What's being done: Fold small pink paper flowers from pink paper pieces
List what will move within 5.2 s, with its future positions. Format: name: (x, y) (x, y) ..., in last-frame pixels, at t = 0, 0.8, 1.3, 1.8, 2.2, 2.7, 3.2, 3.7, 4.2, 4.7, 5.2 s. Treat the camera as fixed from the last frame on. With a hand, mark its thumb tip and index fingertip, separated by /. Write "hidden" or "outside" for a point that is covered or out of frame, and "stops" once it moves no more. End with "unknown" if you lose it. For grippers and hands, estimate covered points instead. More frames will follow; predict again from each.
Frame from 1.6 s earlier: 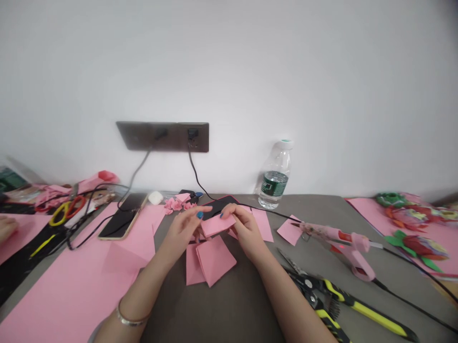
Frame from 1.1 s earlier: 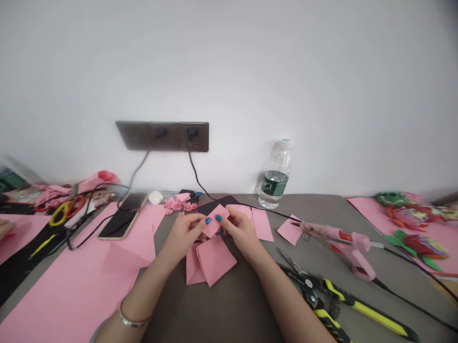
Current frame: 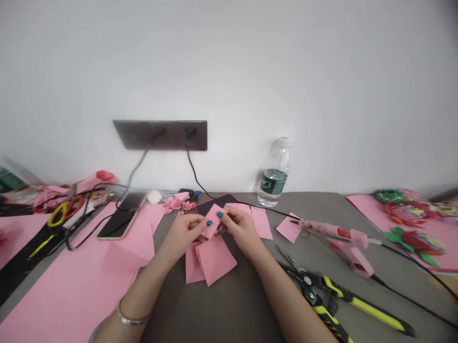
small pink paper square: (213, 221) (213, 221) (210, 224) (209, 228) (213, 227) (212, 229) (212, 227) (214, 227) (228, 212) (214, 218) (212, 216)
left hand: (213, 221)/(208, 233) (216, 224)/(212, 231) (210, 217)/(203, 234) (210, 219)/(206, 234) (209, 222)/(199, 237) (207, 225)/(201, 238) (204, 228)/(199, 239) (203, 227)/(199, 239) (193, 217)/(198, 222) (210, 226)/(214, 209) (204, 212)/(205, 225)
right hand: (217, 211)/(219, 222) (218, 212)/(219, 221) (216, 215)/(218, 224) (213, 217)/(217, 228) (215, 216)/(219, 224) (214, 219)/(214, 220) (222, 220)/(219, 221) (219, 214)/(217, 220) (236, 201)/(238, 211) (218, 211)/(217, 211) (221, 210)/(218, 211)

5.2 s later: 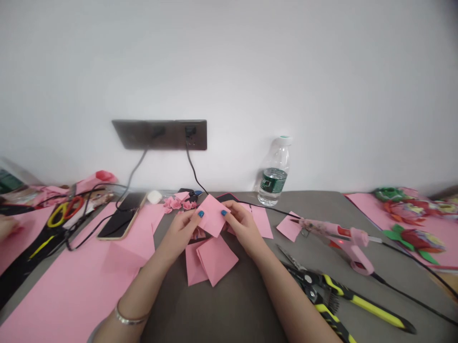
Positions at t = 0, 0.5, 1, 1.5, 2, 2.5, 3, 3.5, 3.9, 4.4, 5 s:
small pink paper square: (212, 215) (216, 211) (208, 205) (211, 207) (213, 210) (212, 214) (213, 212) (212, 214) (213, 216) (212, 217) (210, 213)
left hand: (204, 212)/(205, 225) (200, 216)/(205, 202) (198, 214)/(199, 210) (203, 219)/(201, 217) (204, 221)/(210, 221) (203, 221)/(215, 222) (203, 221)/(216, 222) (205, 221)/(214, 224) (206, 219)/(204, 211) (210, 218)/(214, 216) (210, 219)/(212, 212)
right hand: (221, 210)/(218, 210) (228, 206)/(225, 204) (224, 212)/(220, 212) (220, 214)/(223, 215) (219, 214)/(221, 214) (219, 215)/(220, 217) (219, 217)/(223, 222) (216, 218)/(218, 222) (216, 218)/(218, 222) (214, 217)/(219, 220) (216, 213)/(219, 217)

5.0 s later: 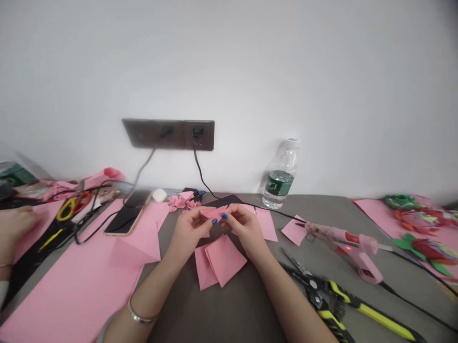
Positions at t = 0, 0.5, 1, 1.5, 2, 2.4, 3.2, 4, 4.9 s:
left hand: (216, 219)/(217, 212) (212, 215)/(210, 221) (211, 219)/(211, 217) (214, 220)/(212, 219) (220, 224)/(214, 225) (213, 218)/(203, 234) (220, 222)/(218, 232) (218, 221)/(219, 230) (217, 221)/(221, 229)
right hand: (222, 213)/(224, 217) (221, 214)/(224, 216) (225, 212)/(223, 207) (219, 216)/(218, 220) (220, 213)/(224, 226) (218, 215)/(219, 222) (217, 218)/(220, 218) (221, 216)/(223, 214) (221, 216)/(223, 213)

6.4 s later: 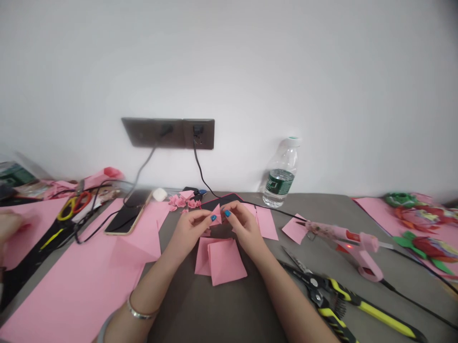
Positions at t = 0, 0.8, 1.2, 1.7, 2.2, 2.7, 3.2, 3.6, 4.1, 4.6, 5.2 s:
small pink paper square: (216, 215) (212, 216) (212, 219) (214, 222) (218, 221) (220, 223) (221, 220) (218, 222) (216, 225) (216, 226) (217, 232)
left hand: (215, 216)/(217, 218) (213, 211)/(212, 220) (217, 217)/(215, 223) (216, 213)/(212, 224) (217, 216)/(210, 228) (221, 221)/(211, 233) (217, 221)/(215, 222) (216, 217)/(212, 221) (217, 218)/(211, 218) (219, 220)/(211, 221) (220, 226)/(212, 224)
right hand: (225, 210)/(224, 215) (217, 215)/(218, 219) (216, 215)/(218, 221) (220, 212)/(222, 221) (220, 212)/(222, 220) (221, 213)/(221, 221) (221, 211)/(221, 221) (219, 214)/(219, 223) (218, 216)/(218, 223) (218, 216)/(218, 224) (217, 219)/(222, 230)

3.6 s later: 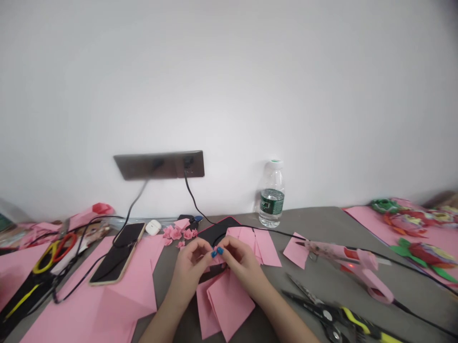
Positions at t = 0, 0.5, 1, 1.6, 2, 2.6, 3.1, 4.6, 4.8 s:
small pink paper square: (217, 255) (215, 259) (215, 261) (217, 268) (220, 265) (219, 262) (221, 259) (215, 247) (214, 247)
left hand: (214, 250)/(211, 254) (216, 251)/(209, 251) (218, 254)/(210, 255) (219, 260)/(211, 259) (219, 256)/(208, 270) (223, 263)/(213, 274) (218, 255)/(213, 268) (221, 255)/(215, 246) (220, 253)/(214, 246)
right hand: (217, 246)/(219, 256) (216, 249)/(217, 257) (216, 249)/(218, 258) (215, 253)/(222, 264) (218, 250)/(224, 262) (221, 248)/(226, 258) (221, 245)/(221, 254) (222, 242)/(226, 251) (222, 242)/(226, 252)

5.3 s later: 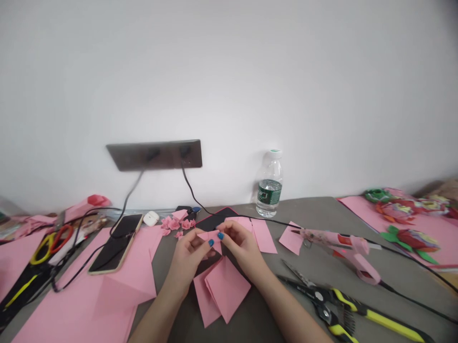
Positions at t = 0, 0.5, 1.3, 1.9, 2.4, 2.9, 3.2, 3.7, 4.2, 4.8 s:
left hand: (217, 240)/(210, 238) (219, 241)/(214, 245) (214, 237)/(205, 254) (215, 238)/(212, 245) (204, 228)/(208, 237) (210, 234)/(208, 236) (212, 235)/(209, 234) (215, 237)/(216, 234) (217, 241)/(214, 239) (218, 243)/(214, 238)
right hand: (219, 232)/(220, 233) (216, 235)/(221, 243) (214, 239)/(221, 251) (217, 235)/(219, 242) (220, 235)/(219, 236) (222, 239)/(212, 241) (216, 243)/(212, 248) (218, 232)/(222, 238) (216, 235)/(217, 238) (216, 236)/(220, 245)

